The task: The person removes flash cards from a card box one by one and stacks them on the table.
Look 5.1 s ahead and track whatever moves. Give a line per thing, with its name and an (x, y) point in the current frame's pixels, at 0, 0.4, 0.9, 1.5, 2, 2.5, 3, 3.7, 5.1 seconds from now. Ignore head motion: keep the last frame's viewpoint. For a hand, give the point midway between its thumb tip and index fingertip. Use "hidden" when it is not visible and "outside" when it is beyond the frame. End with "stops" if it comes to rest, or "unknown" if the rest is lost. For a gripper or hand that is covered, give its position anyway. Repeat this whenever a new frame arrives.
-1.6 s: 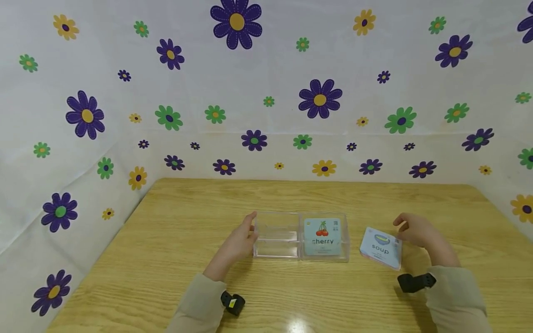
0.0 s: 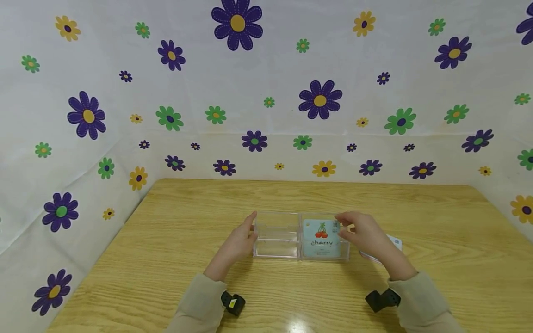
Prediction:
teal cherry flash card: (321, 238) (321, 239) (321, 241) (323, 236) (326, 235) (329, 233) (331, 224) (343, 220) (379, 230)
right hand: (324, 220) (323, 224) (322, 225) (324, 222) (328, 218) (330, 215) (336, 209) (349, 205) (381, 215)

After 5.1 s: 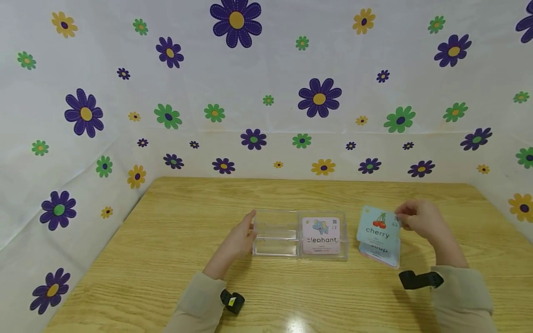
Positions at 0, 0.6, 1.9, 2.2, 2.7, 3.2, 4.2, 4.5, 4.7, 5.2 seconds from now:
teal cherry flash card: (378, 228) (380, 239) (380, 245) (381, 245) (386, 248) stops
right hand: (380, 213) (380, 226) (381, 232) (381, 233) (377, 223) (352, 218) (322, 221) (320, 223) (321, 223) (326, 217)

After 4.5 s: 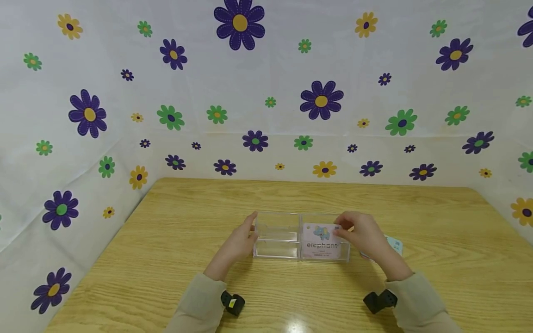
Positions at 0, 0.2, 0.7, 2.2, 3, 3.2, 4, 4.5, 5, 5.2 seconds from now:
pink elephant flash card: (321, 240) (322, 240) (326, 235) (383, 225) (383, 242) (382, 242) (384, 246) (383, 246) (381, 254) (381, 254)
right hand: (322, 225) (322, 225) (328, 219) (384, 213) (384, 228) (384, 230) (385, 234) (386, 235) (383, 228) (375, 220)

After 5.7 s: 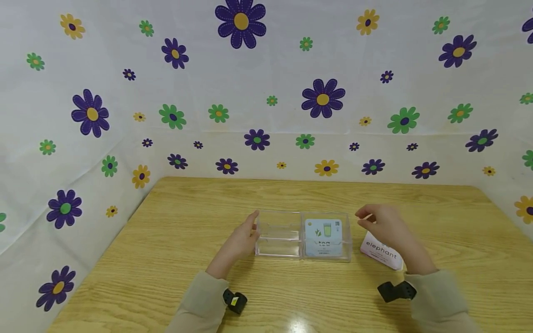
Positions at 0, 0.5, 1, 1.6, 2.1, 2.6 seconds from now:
light blue tea flash card: (323, 238) (322, 239) (329, 232) (367, 224) (379, 235) (382, 243)
right hand: (343, 216) (326, 220) (333, 216) (372, 208) (380, 221) (385, 230)

